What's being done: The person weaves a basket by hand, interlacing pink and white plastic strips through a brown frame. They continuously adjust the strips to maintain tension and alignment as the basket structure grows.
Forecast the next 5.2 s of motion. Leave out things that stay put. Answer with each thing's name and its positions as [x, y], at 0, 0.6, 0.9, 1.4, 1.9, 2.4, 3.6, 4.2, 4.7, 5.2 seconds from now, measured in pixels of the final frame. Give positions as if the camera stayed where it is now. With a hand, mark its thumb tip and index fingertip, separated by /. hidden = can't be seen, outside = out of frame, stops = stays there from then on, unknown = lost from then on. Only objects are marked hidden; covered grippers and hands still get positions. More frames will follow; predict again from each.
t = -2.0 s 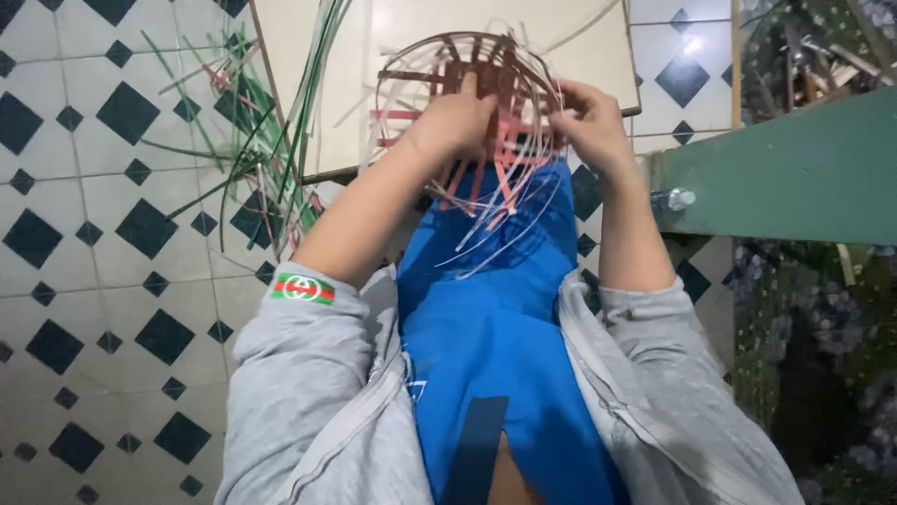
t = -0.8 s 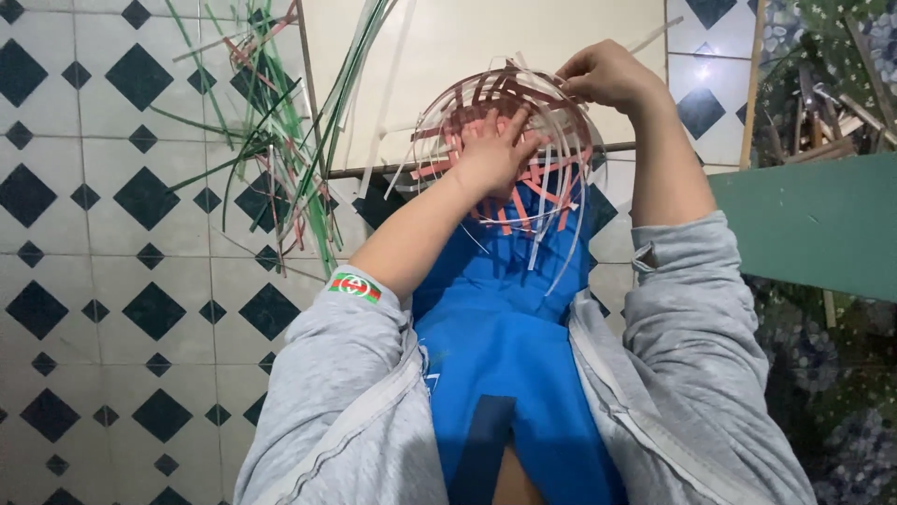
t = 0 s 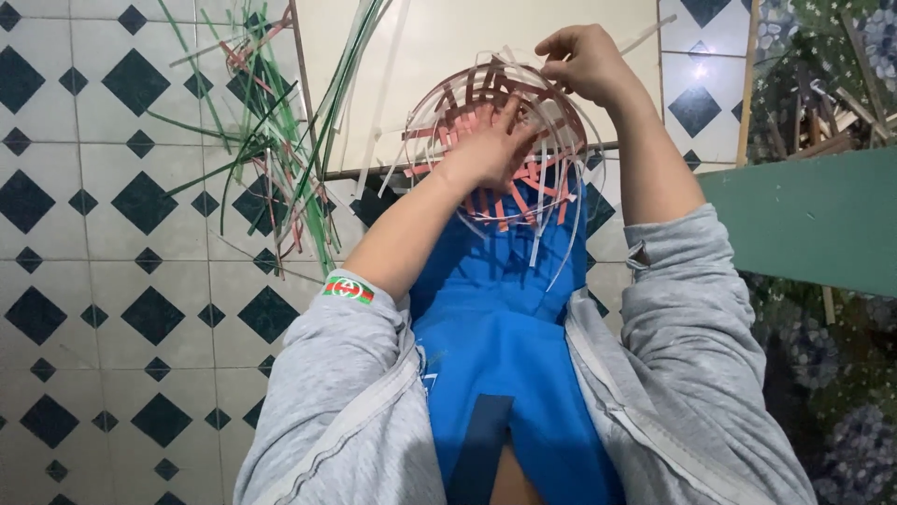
pink, white and brown woven basket: [496, 143] [493, 144] [501, 144] [499, 143] [498, 142] [488, 142] [498, 126] stops
left hand: [503, 190]/[543, 118] [514, 192]/[534, 118] [513, 191]/[540, 122] [511, 179]/[535, 118] [515, 175]/[533, 122] [504, 165]/[528, 120] [481, 164]/[479, 117] [486, 136]/[483, 124] [488, 130]/[484, 114] [492, 122]/[485, 122]
right hand: [541, 69]/[537, 54] [596, 114]/[592, 94] [576, 189]/[568, 190] [580, 182]/[580, 182] [582, 166]/[582, 152] [570, 179]/[569, 170] [589, 99]/[580, 85] [577, 96]/[590, 87] [590, 107]/[585, 120] [568, 131]/[579, 142]

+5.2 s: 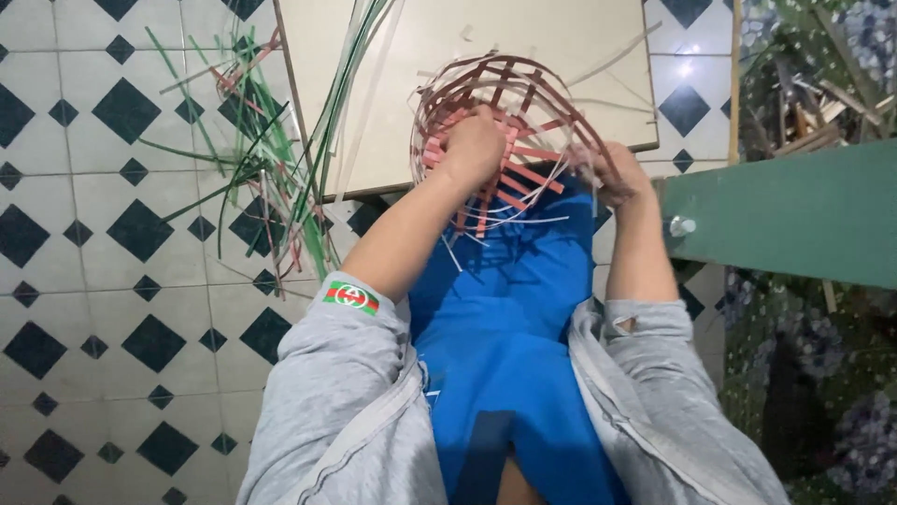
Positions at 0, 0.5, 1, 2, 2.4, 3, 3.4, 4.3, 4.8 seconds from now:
left hand: [489, 138]/[481, 138] [484, 137]/[478, 137] [483, 137]/[479, 136] [490, 136]/[483, 136] [483, 141]/[479, 130] [518, 172]/[482, 125] [514, 172]/[487, 121] [518, 162]/[488, 119] [509, 167]/[477, 119]
right hand: [565, 147]/[578, 157] [554, 169]/[558, 160] [551, 139]/[559, 122] [516, 161]/[527, 166] [524, 154]/[529, 155] [521, 140]/[522, 147] [520, 150]/[518, 146] [518, 178]/[514, 176] [510, 166]/[506, 160]

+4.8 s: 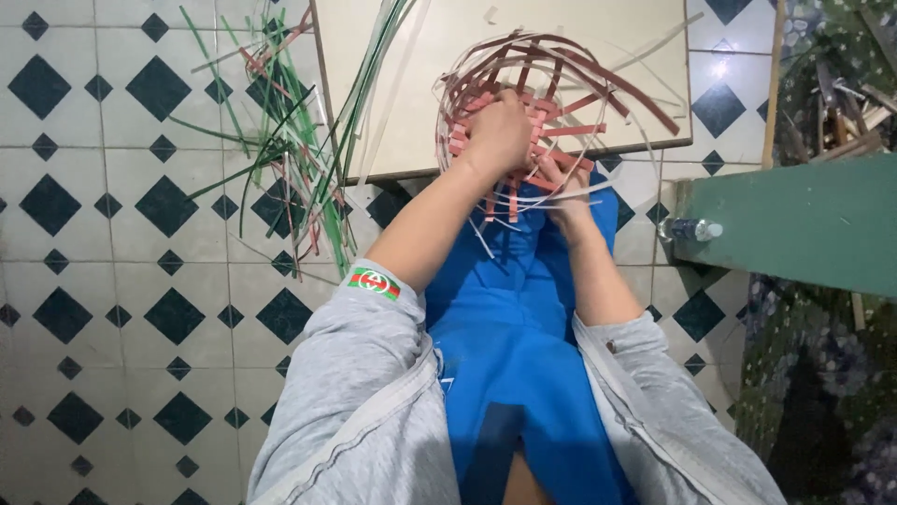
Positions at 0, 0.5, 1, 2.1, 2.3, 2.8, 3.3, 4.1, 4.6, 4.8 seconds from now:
left hand: [536, 158]/[506, 108] [514, 146]/[503, 121] [514, 162]/[503, 120] [512, 133]/[509, 112] [519, 153]/[506, 120] [511, 142]/[510, 121] [527, 167]/[507, 117] [514, 149]/[503, 113] [517, 171]/[504, 112] [522, 168]/[504, 115]
right hand: [538, 156]/[534, 150] [550, 151]/[538, 170] [536, 172]/[539, 169] [539, 157]/[542, 148] [566, 157]/[555, 154] [529, 169]/[529, 173] [523, 191]/[523, 191] [546, 191]/[541, 183] [585, 166]/[577, 169] [578, 166]/[573, 169]

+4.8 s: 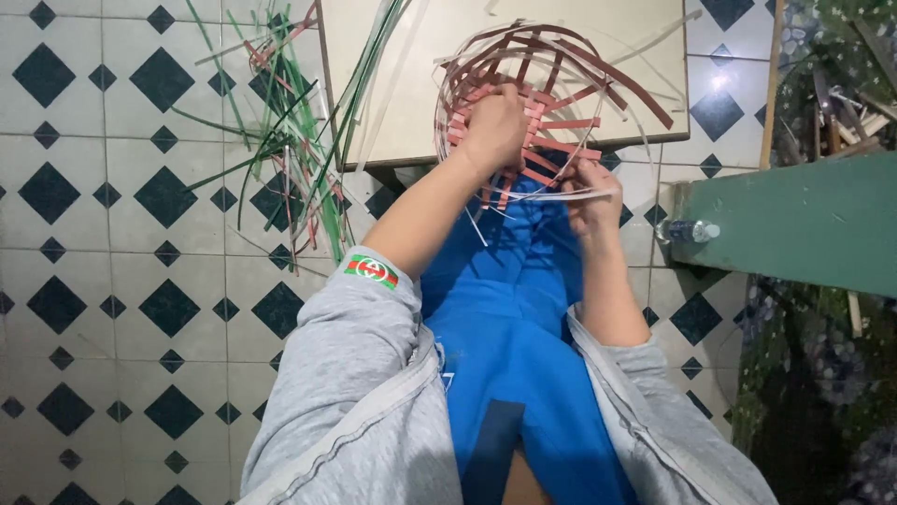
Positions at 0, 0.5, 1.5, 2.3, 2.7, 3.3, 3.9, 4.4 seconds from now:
left hand: [522, 162]/[506, 109] [515, 132]/[507, 112] [494, 162]/[515, 101] [504, 121]/[500, 124] [539, 111]/[539, 95] [525, 125]/[528, 105] [523, 115]/[524, 103] [500, 186]/[534, 101]
right hand: [578, 159]/[573, 162] [537, 216]/[526, 227] [504, 195]/[496, 203] [576, 142]/[578, 161] [574, 160]/[575, 169] [746, 69]/[738, 77] [547, 126]/[549, 122] [596, 19]/outside

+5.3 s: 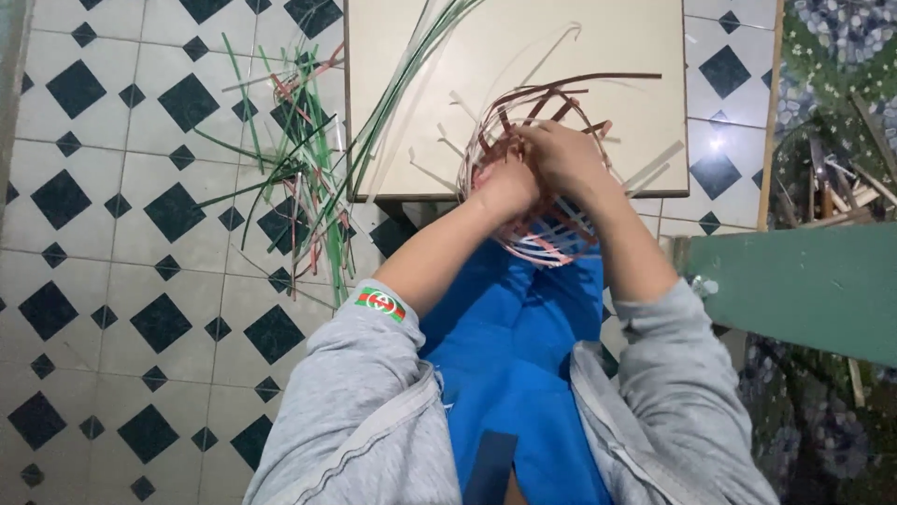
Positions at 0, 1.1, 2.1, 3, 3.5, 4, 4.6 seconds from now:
left hand: [526, 194]/[525, 180] [518, 222]/[539, 172] [531, 196]/[531, 184] [518, 232]/[540, 174] [528, 207]/[542, 178] [550, 191]/[548, 178] [539, 197]/[543, 183]
right hand: [541, 148]/[518, 133] [654, 108]/[632, 105] [570, 139]/[577, 144] [563, 100]/[571, 104] [593, 127]/[586, 133] [619, 120]/[616, 111] [597, 181]/[593, 186]

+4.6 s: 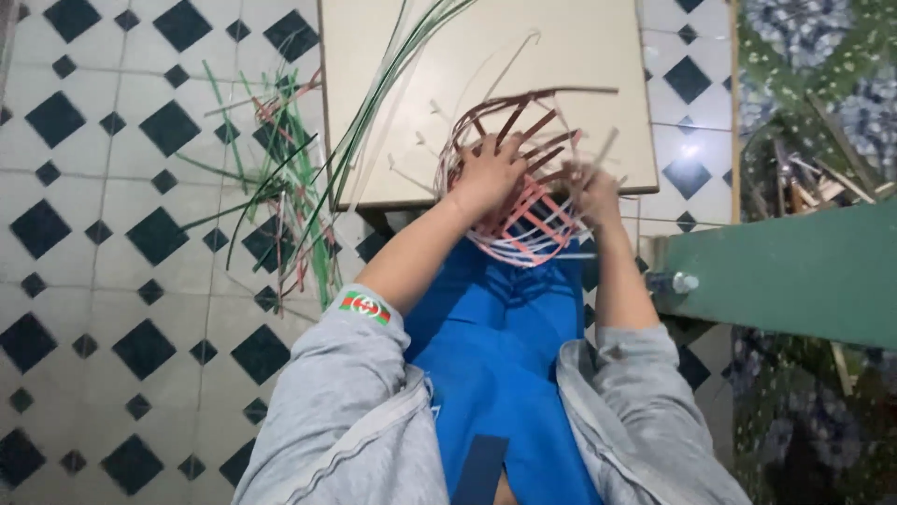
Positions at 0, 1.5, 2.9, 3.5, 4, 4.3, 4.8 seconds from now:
left hand: [514, 185]/[517, 172] [500, 181]/[520, 161] [513, 193]/[532, 177] [507, 192]/[528, 183] [510, 203]/[533, 180] [504, 199]/[540, 169] [511, 202]/[536, 183]
right hand: [570, 167]/[568, 173] [554, 181]/[550, 172] [566, 167]/[563, 157] [565, 174]/[566, 165] [561, 191]/[572, 186] [554, 210]/[551, 200] [551, 202]/[558, 196]

